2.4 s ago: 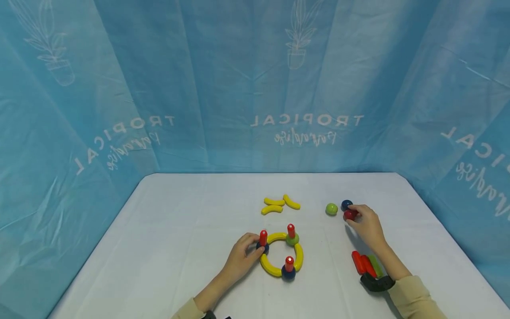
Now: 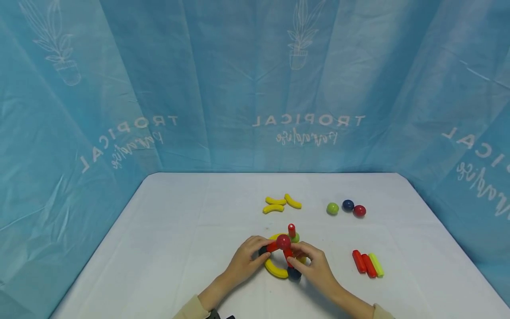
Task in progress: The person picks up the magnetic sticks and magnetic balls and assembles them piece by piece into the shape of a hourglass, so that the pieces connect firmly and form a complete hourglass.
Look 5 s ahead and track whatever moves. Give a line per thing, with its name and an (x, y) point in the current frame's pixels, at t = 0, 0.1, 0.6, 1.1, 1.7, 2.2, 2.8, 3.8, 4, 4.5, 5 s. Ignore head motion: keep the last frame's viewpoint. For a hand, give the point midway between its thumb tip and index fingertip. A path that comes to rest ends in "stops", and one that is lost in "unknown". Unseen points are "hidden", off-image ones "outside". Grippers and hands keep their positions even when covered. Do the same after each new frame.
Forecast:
lime green magnetic stick: (376, 265) (376, 265) (376, 265) (376, 265) (376, 265) (376, 265) (376, 265) (375, 263) (376, 261) (340, 227) (283, 217)
left hand: (267, 247) (267, 247) (269, 252) (271, 257) (263, 238) (266, 241) (264, 242) stops
right hand: (281, 250) (281, 250) (285, 245) (284, 237) (281, 239) (278, 239) (282, 236) (367, 256) (368, 255) (333, 220) (279, 211)

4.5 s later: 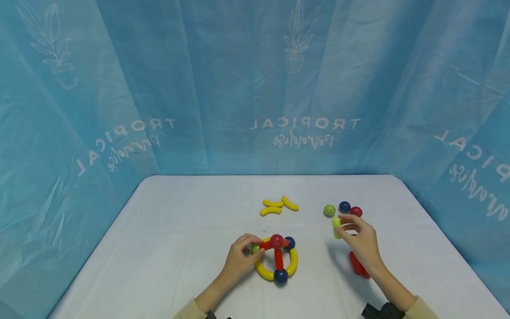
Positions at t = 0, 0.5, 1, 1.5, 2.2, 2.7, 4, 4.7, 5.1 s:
lime green magnetic stick: (337, 228) (280, 219) (274, 226) (274, 228) (275, 229) stops
red magnetic stick: (364, 270) (364, 270) (364, 270) (364, 270) (364, 270) (364, 267) (299, 224) (291, 231) (291, 232)
left hand: (259, 245) (260, 246) (260, 247) (261, 249) (263, 250) stops
right hand: (330, 222) (277, 213) (268, 220) (286, 218) (352, 243) (357, 257) (292, 219) (289, 219) (308, 200)

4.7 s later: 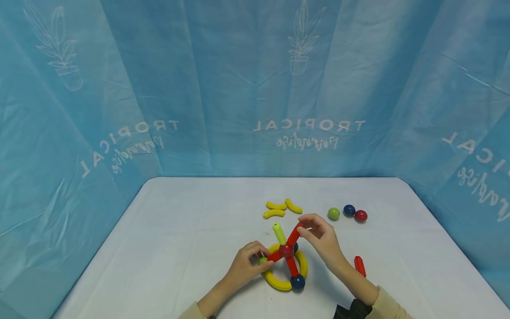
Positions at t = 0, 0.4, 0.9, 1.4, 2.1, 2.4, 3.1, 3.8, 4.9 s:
green magnetic ball: (333, 214) (334, 212) (334, 211) (319, 210) (273, 216) (272, 218) (272, 220) (271, 221) (267, 223)
red magnetic ball: (360, 216) (360, 216) (360, 216) (360, 216) (360, 216) (360, 216) (360, 216) (360, 217) (304, 220)
left hand: (268, 257) (268, 257) (268, 258) (268, 257) (267, 257) (267, 256) (267, 219) (267, 220) (263, 223)
right hand: (293, 223) (311, 203) (322, 208) (310, 207) (266, 212) (265, 215) (297, 200) (351, 214) (296, 215)

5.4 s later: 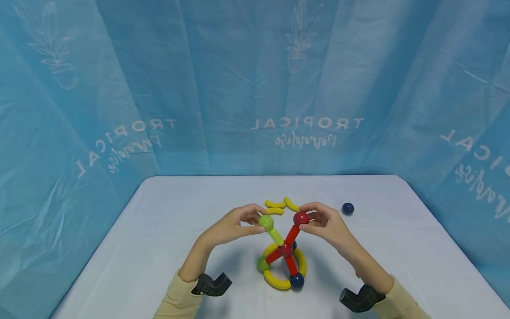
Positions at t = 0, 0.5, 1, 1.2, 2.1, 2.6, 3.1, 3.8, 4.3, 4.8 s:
curved yellow magnetic stick: (291, 206) (291, 206) (291, 206) (291, 206) (291, 206) (290, 205) (294, 198) (286, 201) (279, 208) (279, 212)
right hand: (293, 217) (296, 213) (293, 218) (293, 218) (291, 202) (285, 204) (291, 195) (283, 196) (275, 203) (276, 206)

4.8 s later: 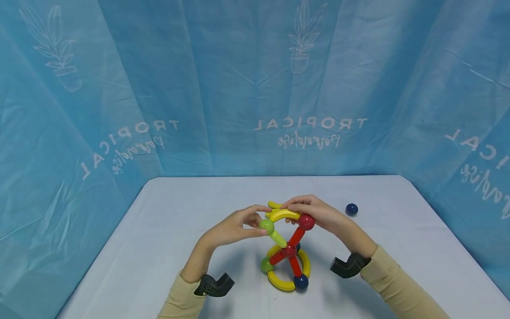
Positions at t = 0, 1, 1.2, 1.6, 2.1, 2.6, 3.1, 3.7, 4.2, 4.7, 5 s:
lime green magnetic stick: (278, 239) (279, 245) (277, 246) (279, 247) stops
green magnetic ball: (266, 227) (266, 238) (265, 239) (266, 240) (266, 241) stops
red magnetic ball: (306, 222) (295, 214) stops
curved yellow magnetic stick: (284, 214) (274, 217) stops
red magnetic stick: (363, 274) (363, 274) (363, 274) (363, 274) (363, 274) (344, 248) (306, 242) (301, 246) stops
right hand: (280, 207) (285, 212) (285, 212) (291, 210) (350, 242) (335, 239) (301, 236) (293, 242) (321, 211) (341, 208) (339, 206)

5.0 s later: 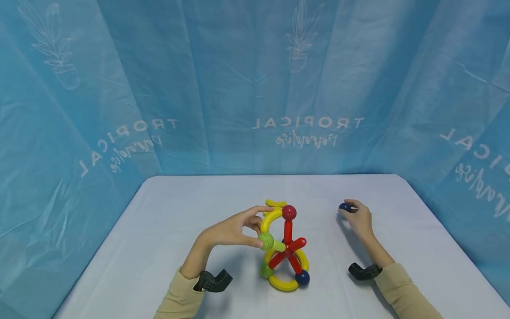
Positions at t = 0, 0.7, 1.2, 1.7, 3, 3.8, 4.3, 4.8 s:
dark blue magnetic ball: (347, 208) (312, 228) (303, 238) stops
curved yellow magnetic stick: (276, 204) (276, 204) (276, 204) (276, 204) (296, 209) (318, 215) (315, 215) (311, 206)
right hand: (336, 204) (301, 224) (292, 237) (301, 215) (288, 210) (308, 214) (299, 213) (300, 205)

